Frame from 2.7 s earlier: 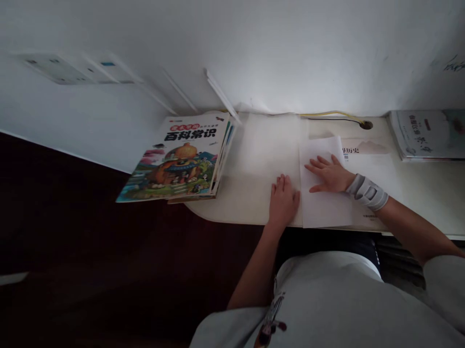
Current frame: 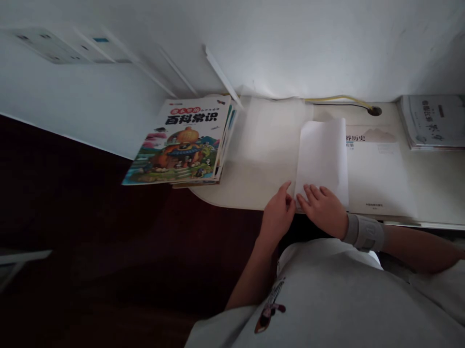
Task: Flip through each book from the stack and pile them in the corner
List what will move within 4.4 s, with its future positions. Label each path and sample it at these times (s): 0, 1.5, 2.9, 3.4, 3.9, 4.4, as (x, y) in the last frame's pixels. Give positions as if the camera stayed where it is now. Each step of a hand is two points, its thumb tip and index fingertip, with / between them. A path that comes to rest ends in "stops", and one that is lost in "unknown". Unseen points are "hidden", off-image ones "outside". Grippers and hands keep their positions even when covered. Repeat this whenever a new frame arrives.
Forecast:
pink history book with clear plastic cover: (350, 170) (349, 170) (346, 171) (341, 171) (339, 171) (336, 170)
left hand: (292, 200)/(291, 183) (293, 210)/(294, 194) (351, 203)/(352, 181) (343, 202)/(341, 180) (345, 207)/(345, 189) (335, 201)/(334, 182)
right hand: (303, 205)/(299, 196) (301, 209)/(301, 208) (323, 126)/(324, 117) (318, 132)/(321, 119) (313, 140)/(314, 123) (311, 140)/(316, 123)

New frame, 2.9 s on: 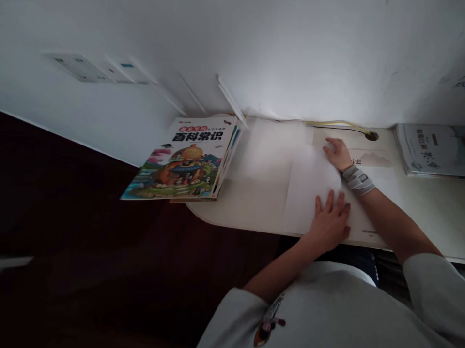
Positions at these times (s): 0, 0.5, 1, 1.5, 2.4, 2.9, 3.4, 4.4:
pink history book with clear plastic cover: (344, 194) (339, 193) (337, 194) (334, 193) (332, 194) (347, 196) (370, 195) (361, 198)
left hand: (348, 228)/(349, 205) (341, 227)/(339, 203) (342, 232)/(343, 213) (332, 225)/(332, 205) (261, 201)/(251, 192) (286, 187)/(285, 193) (369, 183)/(364, 164) (330, 158)/(330, 151)
right hand: (323, 148)/(324, 140) (318, 154)/(321, 141) (313, 162)/(315, 145) (311, 161)/(316, 145) (301, 172)/(305, 154) (326, 144)/(322, 140) (445, 157)/(429, 147) (385, 198)/(391, 183)

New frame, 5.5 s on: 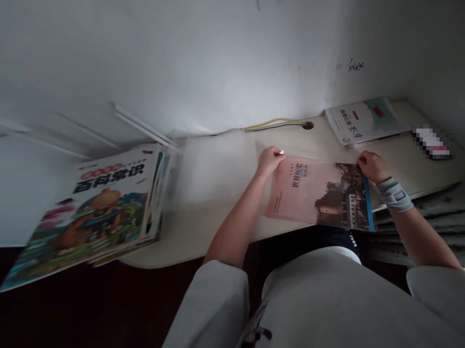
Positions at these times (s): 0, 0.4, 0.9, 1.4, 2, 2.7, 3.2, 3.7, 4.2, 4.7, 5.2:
pink history book with clear plastic cover: (320, 191) (318, 195) (304, 184) (307, 184) (308, 186) (311, 185) (310, 186) stops
left hand: (283, 157)/(282, 157) (270, 163)/(273, 163) (314, 201)/(307, 182) (321, 207)/(315, 186) (282, 202)/(274, 186) (274, 167)/(266, 158) (260, 164)/(261, 153) (257, 159)/(256, 152) (259, 157)/(260, 168) (263, 162)/(261, 160) (318, 206)/(315, 185)
right hand: (359, 161)/(358, 162) (347, 158)/(345, 157) (327, 146)/(325, 147) (303, 191)/(301, 168) (340, 191)/(336, 172) (327, 157)/(330, 148) (335, 152)/(337, 141) (337, 145)/(335, 138) (332, 141)/(335, 142) (302, 157)/(303, 159) (299, 160)/(300, 162)

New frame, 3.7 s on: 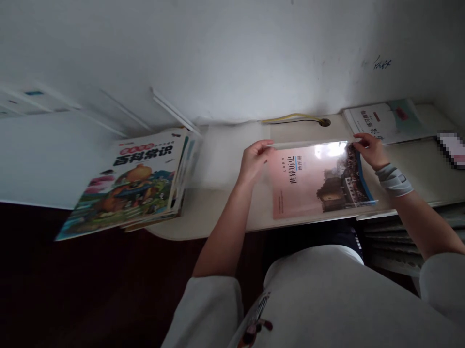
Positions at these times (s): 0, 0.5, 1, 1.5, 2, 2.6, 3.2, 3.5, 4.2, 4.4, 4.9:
pink history book with clear plastic cover: (320, 180) (320, 181) (320, 182) (319, 183) (320, 185) (320, 192) (322, 193) (322, 192) (317, 175) stops
left hand: (273, 150)/(274, 143) (275, 149)/(274, 160) (278, 154)/(276, 152) (328, 202)/(327, 182) (341, 241)/(350, 230) (305, 223)/(316, 230) (307, 228)/(311, 229) (307, 222)/(312, 223) (272, 165)/(266, 153) (273, 158)/(269, 146) (272, 148)/(269, 140)
right hand: (353, 144)/(352, 137) (348, 140)/(351, 141) (316, 153)/(316, 155) (313, 156)/(313, 158) (314, 156)/(313, 158) (313, 163)/(313, 164) (313, 164)/(313, 165) (314, 160)/(313, 162) (313, 141)/(312, 141) (313, 145)/(310, 145) (332, 135)/(336, 127)

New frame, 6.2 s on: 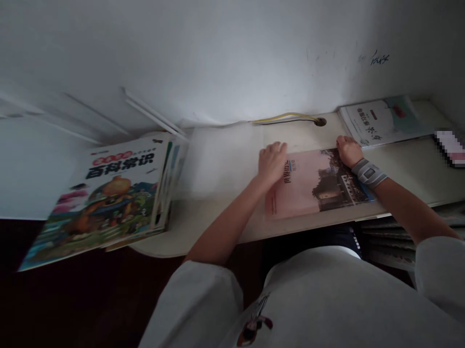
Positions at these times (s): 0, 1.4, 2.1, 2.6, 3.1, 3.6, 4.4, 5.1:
left hand: (285, 157)/(289, 148) (318, 198)/(314, 178) (302, 163)/(296, 152) (278, 159)/(270, 156) (274, 160)/(265, 158) (266, 154)/(261, 152) (268, 172)/(266, 175) (279, 210)/(280, 215)
right hand: (340, 144)/(336, 144) (323, 202)/(322, 174) (312, 167)/(310, 154) (331, 154)/(333, 149) (340, 146)/(347, 140) (343, 145)/(346, 143) (362, 154)/(360, 150) (361, 197)/(359, 200)

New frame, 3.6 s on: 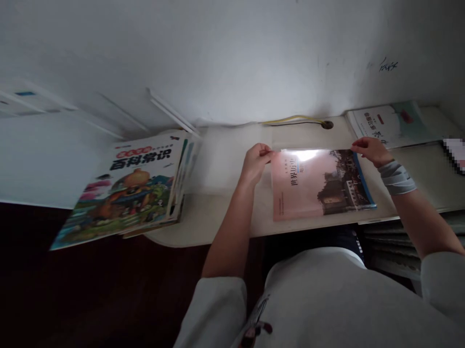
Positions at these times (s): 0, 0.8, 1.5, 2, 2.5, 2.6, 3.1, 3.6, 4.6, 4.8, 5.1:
left hand: (274, 154)/(270, 152) (276, 171)/(274, 173) (284, 208)/(284, 214) (284, 203)/(279, 214) (301, 211)/(318, 204) (302, 211)/(318, 204) (309, 214)/(319, 205) (307, 214)/(316, 203) (304, 211)/(316, 202) (305, 212)/(316, 202) (314, 215)/(319, 207)
right hand: (349, 148)/(351, 147) (367, 157)/(366, 153) (365, 199)/(363, 202) (361, 193)/(367, 201) (360, 193)/(370, 201) (360, 194)/(369, 201) (355, 196)/(351, 193) (327, 212)/(322, 210) (383, 206)/(369, 201) (393, 206)/(383, 204) (328, 224)/(327, 204)

